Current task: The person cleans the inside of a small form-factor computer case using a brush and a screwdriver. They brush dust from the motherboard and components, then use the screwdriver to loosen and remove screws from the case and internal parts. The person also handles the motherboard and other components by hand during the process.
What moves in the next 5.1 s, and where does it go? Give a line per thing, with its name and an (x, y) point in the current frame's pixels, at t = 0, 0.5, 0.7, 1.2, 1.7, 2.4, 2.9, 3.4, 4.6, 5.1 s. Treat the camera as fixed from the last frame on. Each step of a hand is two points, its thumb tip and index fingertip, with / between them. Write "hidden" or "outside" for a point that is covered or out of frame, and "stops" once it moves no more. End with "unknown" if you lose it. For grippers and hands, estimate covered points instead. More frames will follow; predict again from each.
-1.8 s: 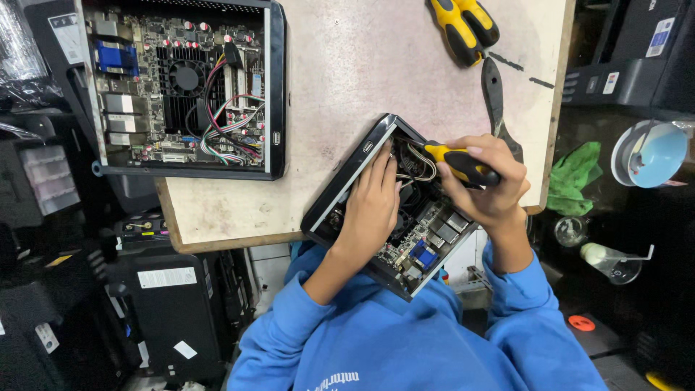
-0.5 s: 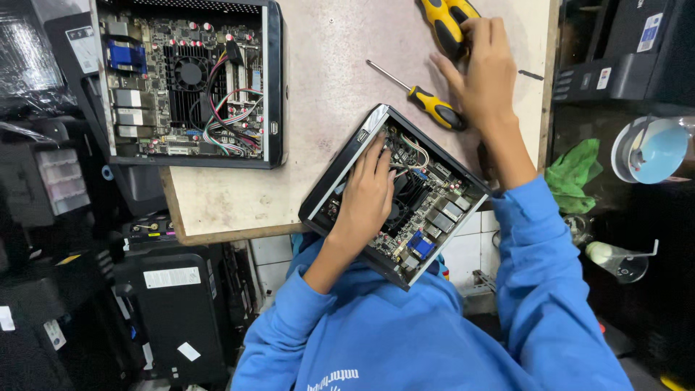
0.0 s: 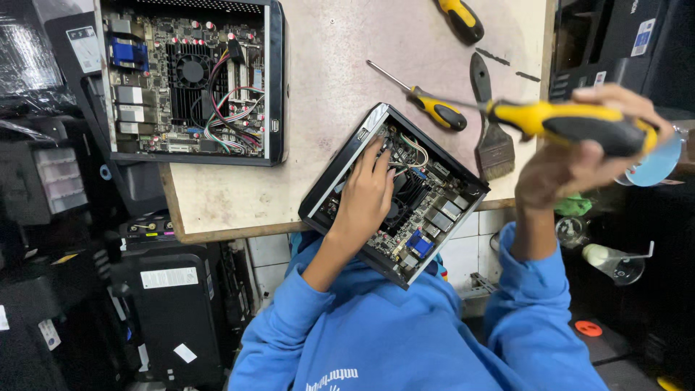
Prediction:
large yellow and black screwdriver: (532, 117) (449, 155) (440, 151) (446, 155) (436, 151) (433, 152) (446, 161) (473, 208) (462, 224) (464, 227)
left hand: (391, 171)/(391, 151) (392, 172)/(388, 154) (392, 173)/(388, 154) (391, 173)/(388, 154) (391, 172)/(387, 155) (392, 172)/(388, 153) (391, 173)/(389, 152) (385, 168)/(379, 143) (381, 168)/(392, 162) (381, 167)/(390, 147)
right hand: (581, 143)/(606, 102) (461, 187)/(487, 140) (451, 180)/(478, 137) (466, 190)/(488, 142) (457, 180)/(479, 136) (454, 180)/(478, 136) (477, 193)/(505, 158) (539, 258)/(550, 211) (516, 280)/(541, 234) (516, 281)/(540, 236)

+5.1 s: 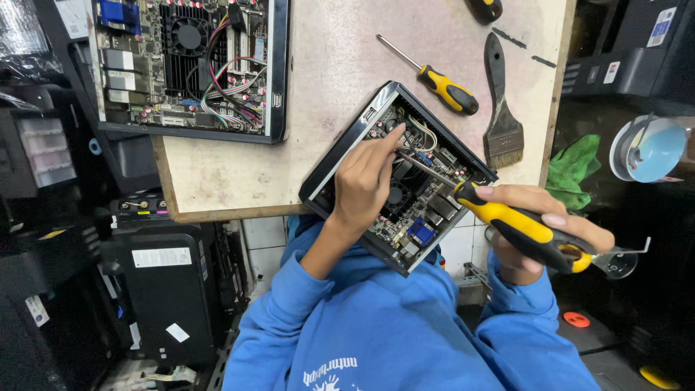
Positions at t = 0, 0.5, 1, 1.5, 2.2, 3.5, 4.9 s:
open black mini PC case: (397, 179) (397, 179) (398, 178) (394, 178) (392, 177) (410, 206) (409, 196)
large yellow and black screwdriver: (494, 212) (493, 211) (493, 208) (483, 132) (462, 114) (442, 110) (453, 100)
left hand: (388, 149)/(401, 127) (391, 152)/(399, 126) (393, 151)/(397, 125) (369, 140)/(364, 123) (371, 140)/(363, 119) (436, 129)/(437, 101) (420, 106)/(434, 82)
right hand: (531, 272)/(558, 227) (532, 273)/(557, 223) (532, 269)/(558, 221) (504, 167)/(533, 123) (473, 145)/(490, 94) (400, 111)/(477, 104) (426, 112)/(445, 63)

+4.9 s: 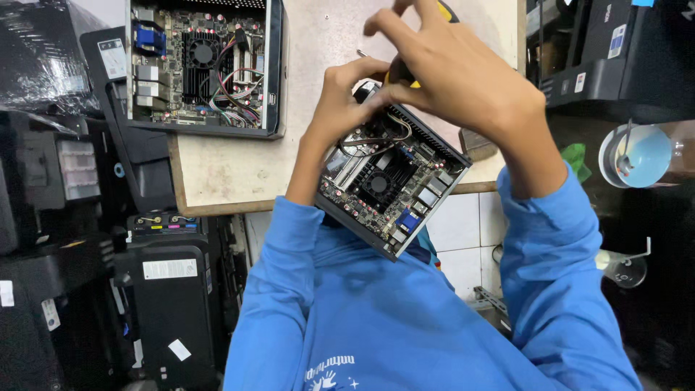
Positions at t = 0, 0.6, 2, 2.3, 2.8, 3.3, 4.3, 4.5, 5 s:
open black mini PC case: (383, 174) (380, 176) (379, 159) (377, 159) (380, 168) (379, 174) stops
large yellow and black screwdriver: (400, 74) (391, 63) hidden hidden hidden (391, 80) (383, 88) (387, 86) (378, 71)
left hand: (385, 94)/(393, 73) (393, 94)/(385, 76) (328, 154)/(333, 150) (328, 154)/(331, 151) (327, 157)/(330, 154) (327, 159)/(330, 156) stops
right hand: (381, 86)/(389, 44) (356, 56)/(413, 42) (407, 80)/(370, 51) (347, 85)/(396, 50) (353, 62)/(405, 59) (421, 77)/(401, 78) (375, 64)/(410, 56) (389, 95)/(383, 53) (338, 54)/(367, 47)

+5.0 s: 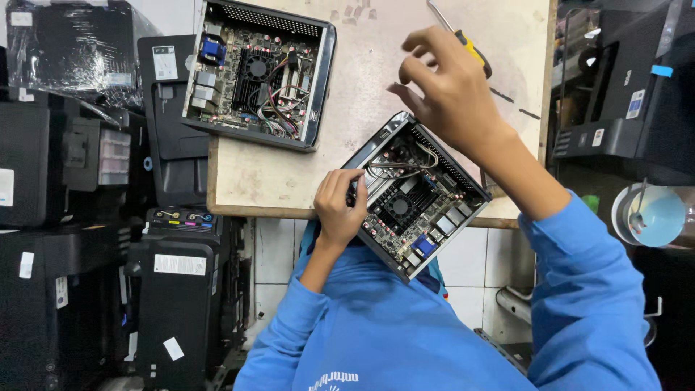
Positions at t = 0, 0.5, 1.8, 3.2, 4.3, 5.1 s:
open black mini PC case: (407, 197) (405, 196) (406, 200) (397, 169) (407, 189) (407, 189)
large yellow and black screwdriver: (426, 100) (425, 105) (520, 198) (487, 157) (454, 193) (445, 202)
left hand: (360, 176)/(363, 174) (359, 176)/(362, 174) (367, 152)/(365, 122) (371, 49)/(370, 52) (378, 134)/(384, 133) (391, 137)/(391, 135)
right hand: (392, 81)/(420, 79) (417, 95)/(441, 92) (485, 211)/(485, 205) (455, 167)/(465, 163) (457, 216)/(464, 194) (453, 224)/(456, 212)

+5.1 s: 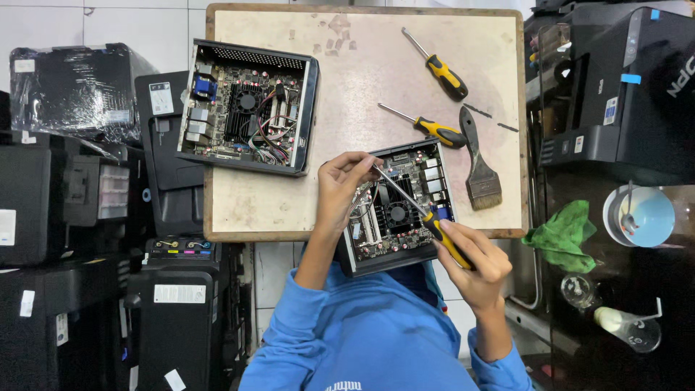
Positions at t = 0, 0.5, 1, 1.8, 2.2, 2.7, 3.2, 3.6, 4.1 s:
open black mini PC case: (393, 207) (393, 207) (392, 208) (383, 214) (381, 212) stops
large yellow and black screwdriver: (428, 218) (432, 221) (457, 215) (480, 192) (482, 185) (450, 173) (420, 150) (413, 146) (408, 144)
left hand: (373, 160)/(374, 158) (384, 165)/(384, 160) (359, 162)/(362, 151) (322, 203)/(322, 197) stops
right hand: (437, 238)/(439, 227) (438, 240)/(445, 229) (460, 236)/(475, 223) (503, 224)/(514, 207) (515, 209)/(528, 200) (464, 172)/(482, 167) (415, 145)/(432, 140) (405, 139)/(422, 135) (401, 138)/(416, 133)

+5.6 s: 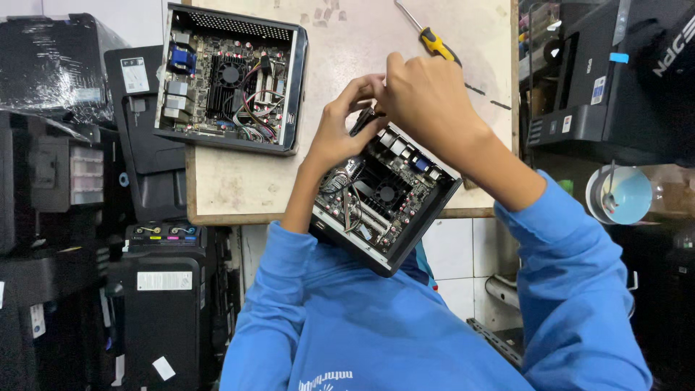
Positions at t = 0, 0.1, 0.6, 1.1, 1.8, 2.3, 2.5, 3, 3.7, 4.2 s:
large yellow and black screwdriver: (379, 108) (380, 106) (379, 99) (382, 103) (370, 120) (389, 101) (387, 102) (406, 78) (404, 94) (422, 141)
left hand: (387, 118)/(382, 81) (396, 124)/(379, 84) (397, 118)/(376, 75) (384, 120)/(378, 76) (383, 128)/(388, 114) (400, 108)/(389, 96) (392, 106)/(385, 98) (379, 123)/(383, 97) (364, 127)/(375, 107) (355, 128)/(370, 106)
right hand: (376, 79)/(401, 81) (361, 70)/(409, 83) (359, 66)/(405, 74) (366, 110)/(371, 75) (393, 127)/(363, 122) (392, 76)/(417, 76) (365, 72)/(395, 69) (383, 50)/(397, 89) (392, 59)/(385, 105) (402, 132)/(414, 122)

